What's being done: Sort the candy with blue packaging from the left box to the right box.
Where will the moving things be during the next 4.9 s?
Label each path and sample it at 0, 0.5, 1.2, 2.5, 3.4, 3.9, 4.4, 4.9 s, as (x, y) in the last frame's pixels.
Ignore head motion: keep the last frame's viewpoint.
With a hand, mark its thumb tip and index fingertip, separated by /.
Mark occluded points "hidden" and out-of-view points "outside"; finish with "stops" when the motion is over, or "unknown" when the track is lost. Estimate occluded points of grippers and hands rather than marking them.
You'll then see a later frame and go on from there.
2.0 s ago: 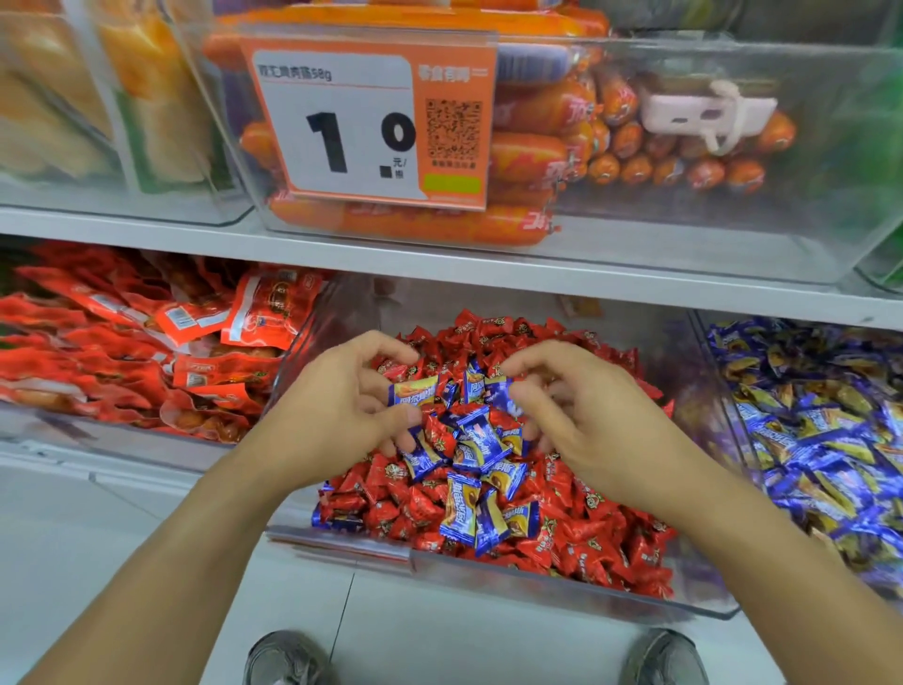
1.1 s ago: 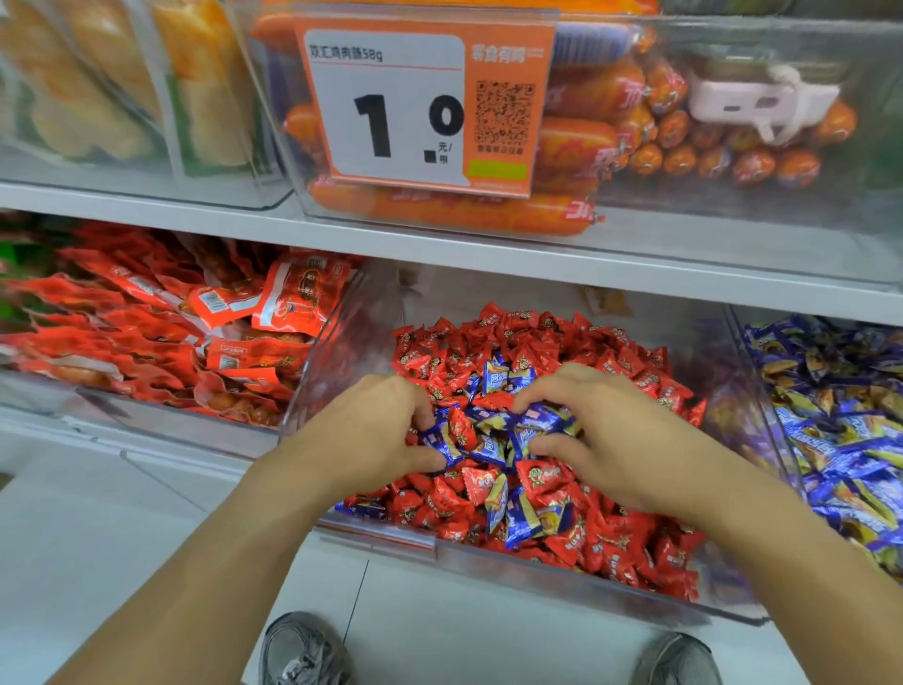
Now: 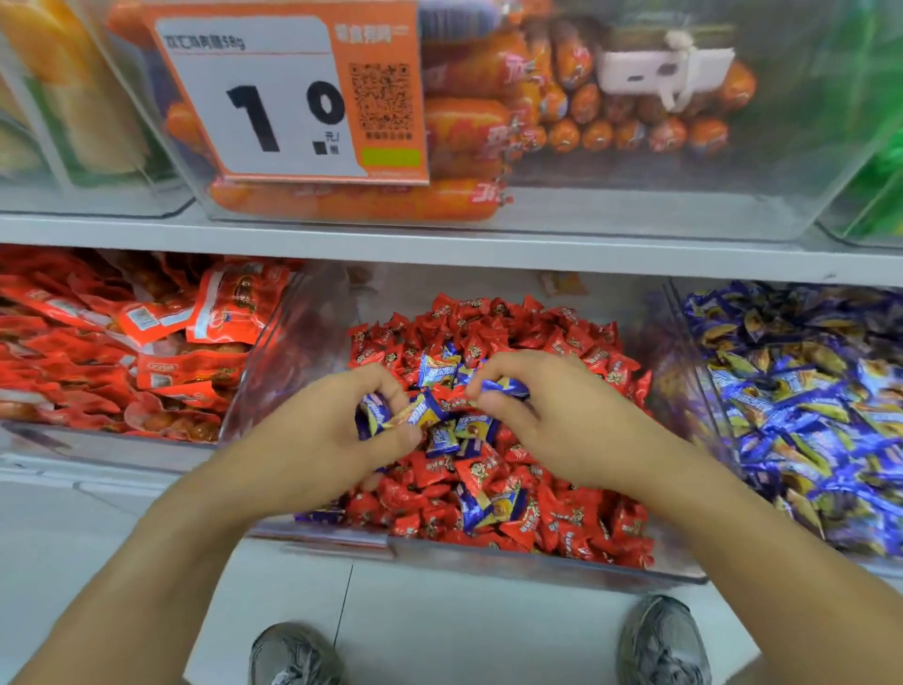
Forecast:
bunch of blue-wrapped candies: (395, 414) (746, 386) hidden hidden hidden hidden hidden hidden
bunch of blue-wrapped candies: (501, 387) (834, 344) hidden hidden hidden hidden hidden hidden
bunch of blue-wrapped candies: hidden hidden (419, 404) (440, 438) (411, 452) (388, 454) (376, 433) (398, 434)
bunch of blue-wrapped candies: hidden hidden hidden (523, 398) (487, 403) (504, 396) (479, 477) (500, 390)
left hand: (427, 427)/(408, 424) (798, 398)/(791, 359) (463, 425)/(450, 371) (491, 476)/(458, 450) (442, 447)/(422, 428) (398, 475)/(388, 436) (393, 423)/(379, 414) (397, 461)/(408, 439)
right hand: (476, 388)/(466, 394) (768, 347)/(778, 380) (553, 384)/(548, 375) (534, 383)/(503, 410) (474, 415)/(467, 412) (474, 412)/(459, 394) (445, 505)/(475, 462) (462, 396)/(476, 398)

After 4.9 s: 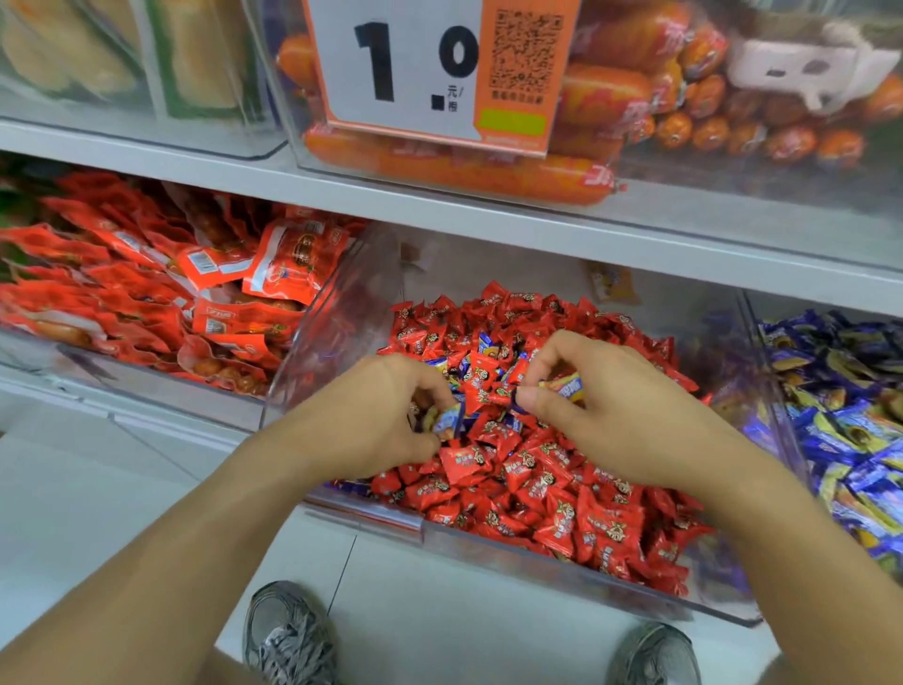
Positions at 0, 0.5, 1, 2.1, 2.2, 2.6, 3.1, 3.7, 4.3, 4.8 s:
bunch of blue-wrapped candies: (439, 418) (395, 384) (447, 377) hidden hidden hidden hidden hidden hidden hidden
bunch of blue-wrapped candies: (556, 390) (444, 368) (542, 365) hidden hidden hidden hidden hidden hidden hidden
bunch of blue-wrapped candies: hidden hidden hidden (438, 419) (438, 419) (419, 413) (454, 377) (450, 404) (449, 407) (424, 352)
bunch of blue-wrapped candies: hidden hidden hidden hidden (519, 428) (507, 423) (520, 396) (557, 358) (517, 367) (501, 379)
left hand: (434, 445)/(449, 425) (414, 399)/(411, 384) (475, 386)/(471, 386) (504, 438)/(473, 391) (482, 441)/(461, 397) (425, 425)/(431, 390) (456, 398)/(425, 395) (467, 428)/(458, 390) (467, 424)/(460, 399) (438, 349)/(420, 358)
right hand: (514, 390)/(528, 394) (426, 375)/(457, 377) (521, 349)/(520, 361) (622, 409)/(601, 375) (537, 418)/(525, 385) (473, 438)/(454, 358) (517, 381)/(508, 340) (555, 321)/(531, 326) (496, 375)/(501, 358) (509, 369)/(500, 359)

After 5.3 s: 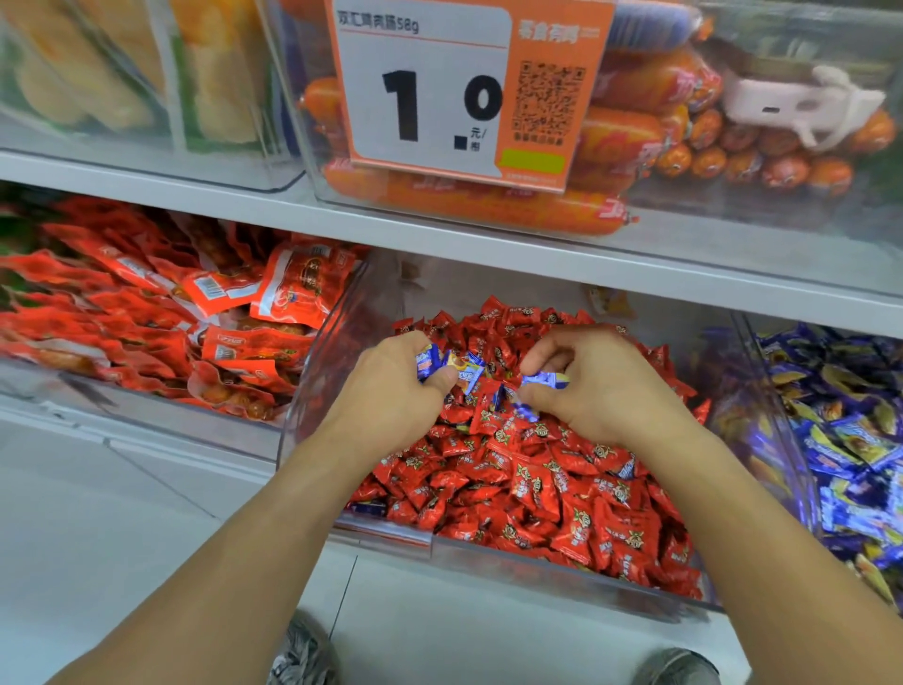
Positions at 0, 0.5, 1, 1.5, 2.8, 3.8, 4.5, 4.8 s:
bunch of blue-wrapped candies: (437, 366) (413, 361) (415, 373) (415, 363) hidden hidden hidden hidden
bunch of blue-wrapped candies: (542, 383) (484, 344) (485, 370) (469, 384) hidden hidden hidden hidden
handful of red and blue candies: hidden hidden hidden hidden hidden (470, 405) (486, 407) (502, 386)
left hand: (452, 364)/(429, 377) (421, 360)/(403, 374) (419, 374)/(402, 373) (419, 363)/(397, 376) outside (444, 427)/(451, 363) (478, 461)/(476, 376) (493, 444)/(497, 379)
right hand: (517, 393)/(523, 377) (465, 364)/(461, 339) (471, 394)/(466, 370) (464, 386)/(461, 374) outside (463, 452)/(474, 388) (480, 472)/(464, 365) (505, 444)/(484, 354)

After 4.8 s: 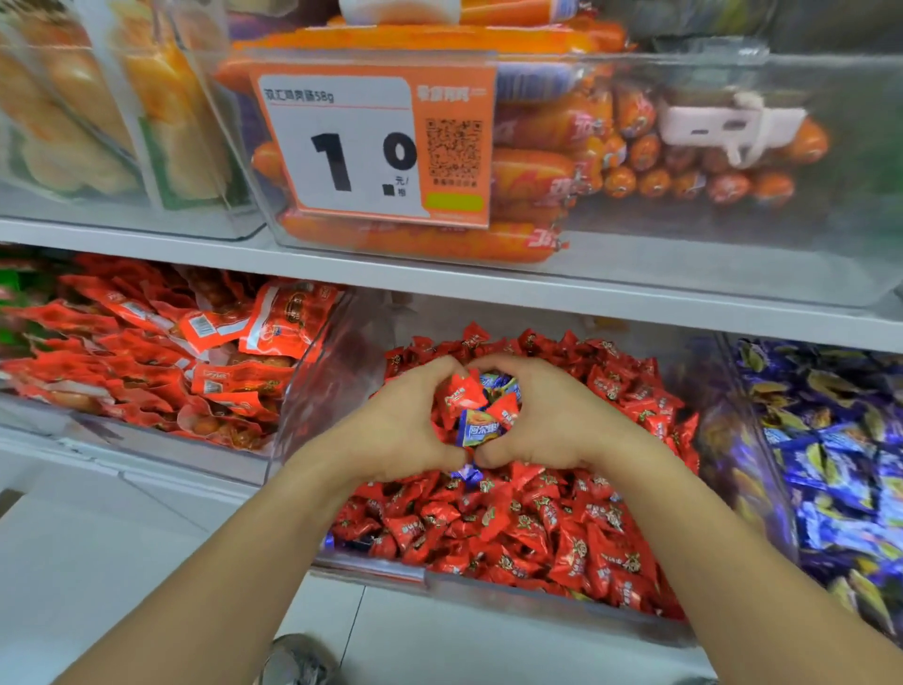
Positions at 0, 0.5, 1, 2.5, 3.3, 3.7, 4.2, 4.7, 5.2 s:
handful of red and blue candies: (478, 407) (555, 477) hidden hidden hidden hidden hidden hidden hidden
bunch of blue-wrapped candies: hidden hidden (547, 472) (530, 429) (553, 385) (728, 428) hidden hidden hidden
bunch of blue-wrapped candies: hidden hidden (615, 393) (599, 448) (629, 440) (820, 444) hidden hidden hidden
bunch of blue-wrapped candies: hidden hidden hidden hidden hidden hidden hidden (544, 557) (521, 519)
bunch of blue-wrapped candies: hidden hidden hidden hidden hidden hidden hidden (649, 498) (587, 475)
left hand: (472, 465)/(474, 400) (541, 538)/(545, 458) (539, 488)/(544, 435) (549, 442)/(542, 427) (571, 380)/(566, 384) (740, 395)/(727, 431) outside/(901, 396) (572, 514)/(590, 442) (554, 563)/(549, 484)
right hand: (483, 464)/(462, 375) (586, 559)/(534, 430) (606, 420)/(616, 408) (575, 465)/(606, 447) (628, 439)/(612, 417) (817, 422)/(795, 424) outside (664, 476)/(643, 445) (597, 488)/(563, 459)

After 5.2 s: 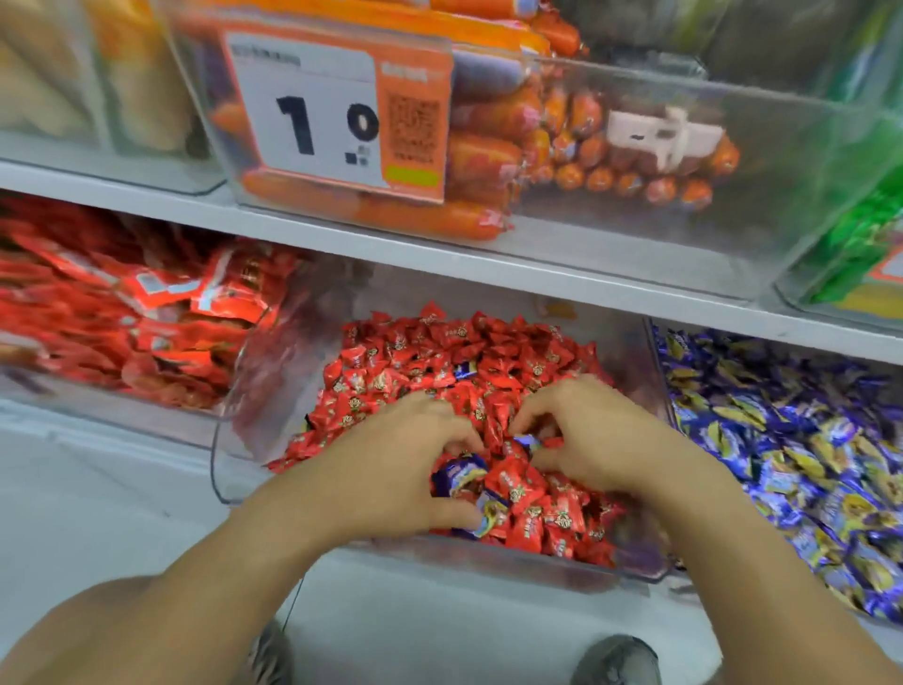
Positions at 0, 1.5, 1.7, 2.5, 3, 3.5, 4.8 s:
bunch of blue-wrapped candies: (463, 480) (414, 398) (408, 391) (397, 390) (406, 412) (376, 405) (364, 369)
bunch of blue-wrapped candies: (526, 443) (524, 356) (464, 371) (445, 374) (473, 377) (446, 392) (429, 360)
left hand: (489, 516)/(490, 449) (443, 418)/(429, 403) (436, 417)/(427, 418) (428, 409)/(409, 398) (418, 437)/(413, 407) (389, 424)/(377, 399) (372, 361)/(367, 375)
right hand: (533, 456)/(506, 429) (481, 352)/(486, 361) (473, 374)/(458, 358) (433, 385)/(423, 390) (455, 378)/(443, 395) (429, 404)/(439, 406) (419, 383)/(428, 377)

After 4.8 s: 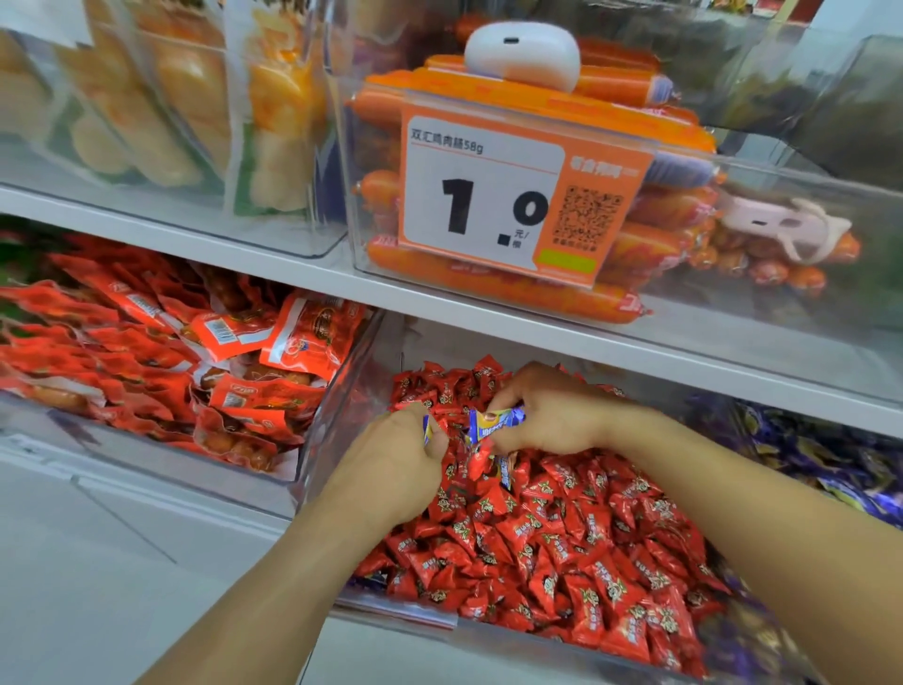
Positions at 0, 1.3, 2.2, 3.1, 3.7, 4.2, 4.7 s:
bunch of blue-wrapped candies: (427, 429) (894, 523) hidden hidden hidden hidden hidden
bunch of blue-wrapped candies: (495, 422) outside hidden hidden hidden hidden hidden
blue-wrapped candy: hidden hidden hidden (506, 437) (515, 460) (529, 464) (543, 468)
left hand: (440, 423)/(434, 437) outside (537, 515)/(468, 476) (465, 541)/(476, 434) (406, 571)/(443, 490) (427, 476)/(469, 437) (383, 506)/(413, 481)
right hand: (485, 447)/(494, 440) outside (881, 533)/(839, 489) (509, 453)/(493, 429) (508, 468)/(497, 461) unknown

